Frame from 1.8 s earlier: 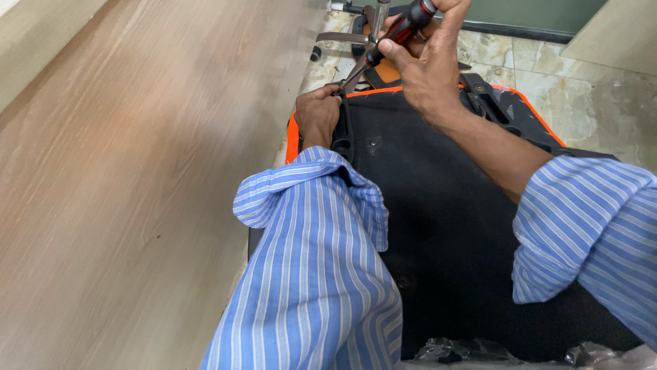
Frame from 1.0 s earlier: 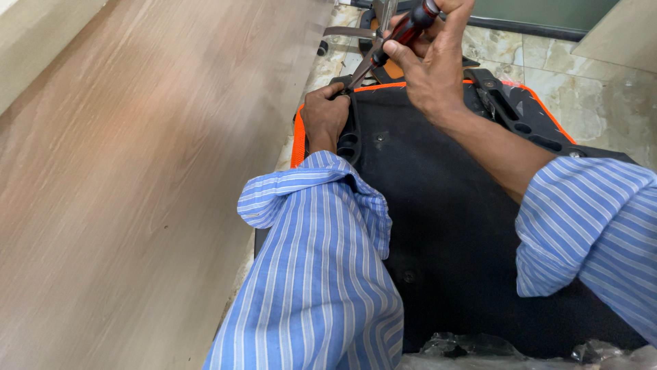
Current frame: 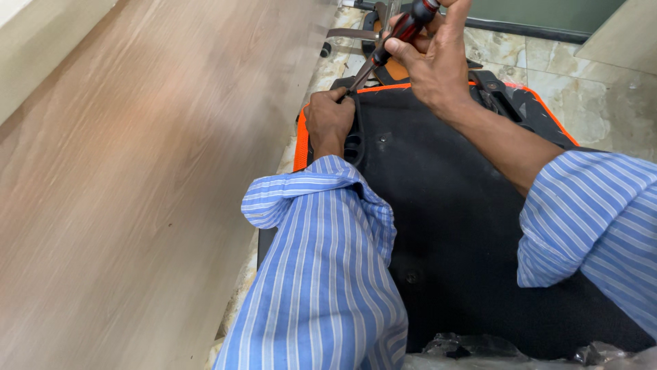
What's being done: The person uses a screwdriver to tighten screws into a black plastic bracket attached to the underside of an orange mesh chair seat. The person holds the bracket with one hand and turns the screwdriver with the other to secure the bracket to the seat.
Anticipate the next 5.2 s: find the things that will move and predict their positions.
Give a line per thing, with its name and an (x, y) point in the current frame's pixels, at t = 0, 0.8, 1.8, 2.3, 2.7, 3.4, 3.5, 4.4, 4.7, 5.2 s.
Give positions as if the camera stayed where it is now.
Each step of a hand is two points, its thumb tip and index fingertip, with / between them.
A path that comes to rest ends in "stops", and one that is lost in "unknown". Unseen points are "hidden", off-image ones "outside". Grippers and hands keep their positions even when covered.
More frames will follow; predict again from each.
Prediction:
red and black screwdriver: (386, 51) (389, 46) (385, 33) (385, 17) (384, 15) (381, 29) (381, 29) (375, 20) stops
black plastic bracket: (354, 134) (352, 133) (361, 125) (370, 131) (367, 127) (364, 130) stops
small metal screw: (347, 96) (352, 93) (355, 85) stops
left hand: (347, 99)/(343, 89) (351, 101)/(333, 134) (358, 110)/(328, 129) (369, 115)/(323, 128) (364, 110)/(324, 128) (362, 113)/(322, 125) (363, 113)/(320, 126) (364, 112)/(324, 132) (362, 114)/(316, 132) (363, 112)/(322, 133)
right hand: (393, 45)/(429, 1) (396, 40)/(420, 4) (383, 22)/(391, 5) outside outside (391, 4)/outside (389, 0)/outside outside outside outside

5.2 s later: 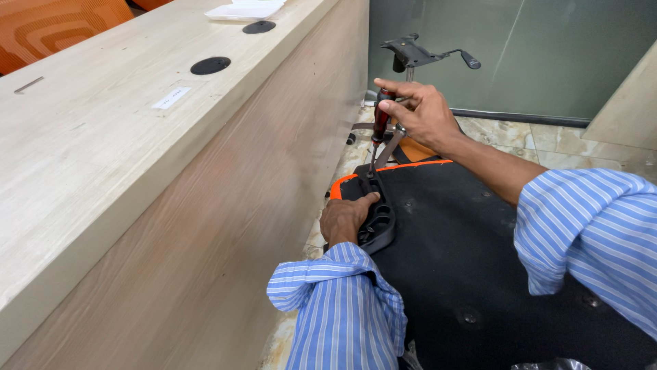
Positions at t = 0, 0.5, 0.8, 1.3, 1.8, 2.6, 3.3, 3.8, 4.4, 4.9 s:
right hand: (383, 106)/(379, 81) (381, 106)/(380, 84) (388, 98)/(379, 82) (373, 101)/(365, 85) (383, 102)/(378, 84) (364, 101)/(368, 79) (395, 94)/(415, 77) (383, 104)/(394, 83) (379, 90)/(386, 71) (399, 94)/(407, 78)

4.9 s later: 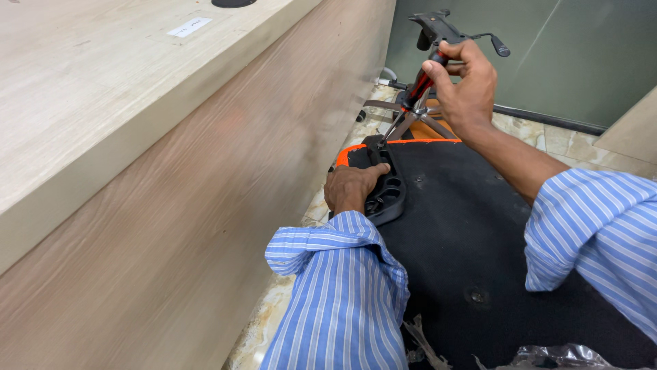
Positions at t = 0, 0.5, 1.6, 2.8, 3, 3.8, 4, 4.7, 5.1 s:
red and black screwdriver: (413, 98) (418, 125) (455, 118) (462, 124) (460, 125) (461, 128) (458, 132) (467, 137) (467, 136)
black plastic bracket: (390, 182) (392, 184) (394, 182) (395, 192) stops
small metal screw: (381, 145) (383, 145) hidden hidden hidden hidden (395, 151) (389, 149) (389, 149)
left hand: (389, 167)/(352, 179) (391, 169)/(352, 180) (385, 141)/(379, 123) (378, 144)/(377, 131) (374, 141)/(373, 131) (392, 154)/(388, 147) (398, 158)/(390, 143) (398, 166)/(361, 152) (395, 157)/(366, 151)
right hand: (428, 64)/(440, 49) (438, 110)/(453, 107) (501, 100)/(518, 94) (512, 104)/(518, 110) (510, 106)/(518, 109) (506, 109)/(517, 111) (503, 113)/(512, 116) (517, 115)/(527, 112) (519, 115)/(528, 116)

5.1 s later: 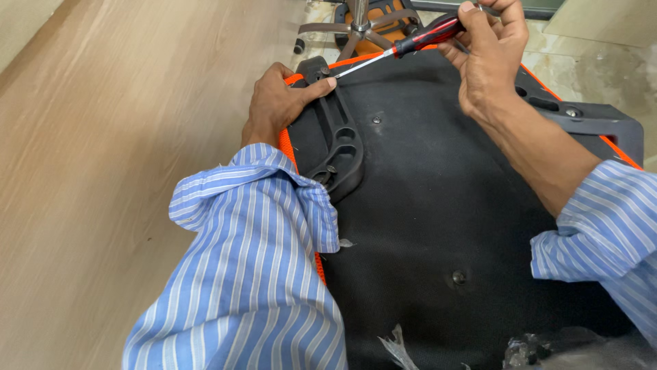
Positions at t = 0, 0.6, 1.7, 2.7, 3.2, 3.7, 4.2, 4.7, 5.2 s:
red and black screwdriver: (409, 45) (416, 72) (399, 99) (399, 78) (363, 3) (352, 5) (347, 10) (342, 15) (342, 9)
black plastic bracket: (341, 129) (343, 122) (349, 123) (338, 117) stops
left hand: (329, 85)/(297, 82) (330, 92)/(293, 86) (333, 94)/(316, 59) (322, 73)/(311, 69) (317, 75)/(312, 63) (317, 76)/(312, 67) stops
right hand: (466, 8)/(477, 7) (369, 15)/(371, 13) (325, 69)/(327, 67) (367, 40)/(364, 21) outside outside outside outside outside

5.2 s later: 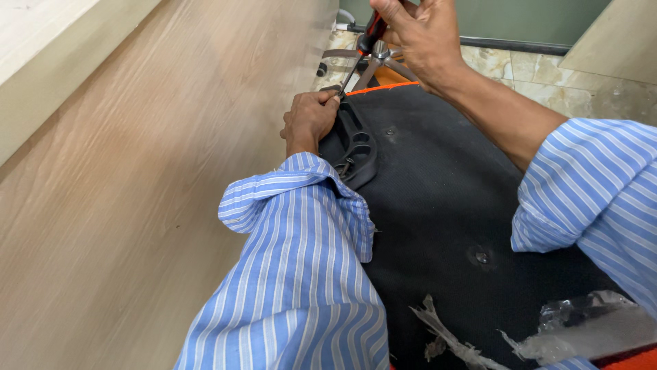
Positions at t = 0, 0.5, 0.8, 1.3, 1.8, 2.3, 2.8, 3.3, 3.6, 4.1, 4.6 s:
red and black screwdriver: (368, 41) (357, 36) (355, 25) (354, 37) (350, 33) (355, 33) (348, 28) stops
right hand: (380, 4)/(383, 5) outside outside outside/(375, 0) outside/(366, 5) outside outside outside outside (339, 7)/outside outside

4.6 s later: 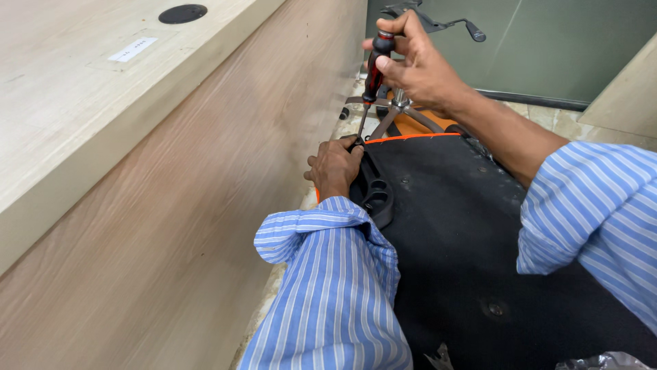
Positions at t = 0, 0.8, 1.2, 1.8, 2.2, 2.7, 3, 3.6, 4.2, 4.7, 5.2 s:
right hand: (375, 60)/(381, 27) (378, 52)/(379, 38) (371, 55)/(373, 25) (368, 54)/(359, 25) (373, 48)/(367, 27) (382, 54)/(373, 41) (404, 73)/(392, 59) (408, 82)/(410, 53) (386, 86)/(402, 40) (376, 65)/(370, 35) (378, 54)/(373, 25)

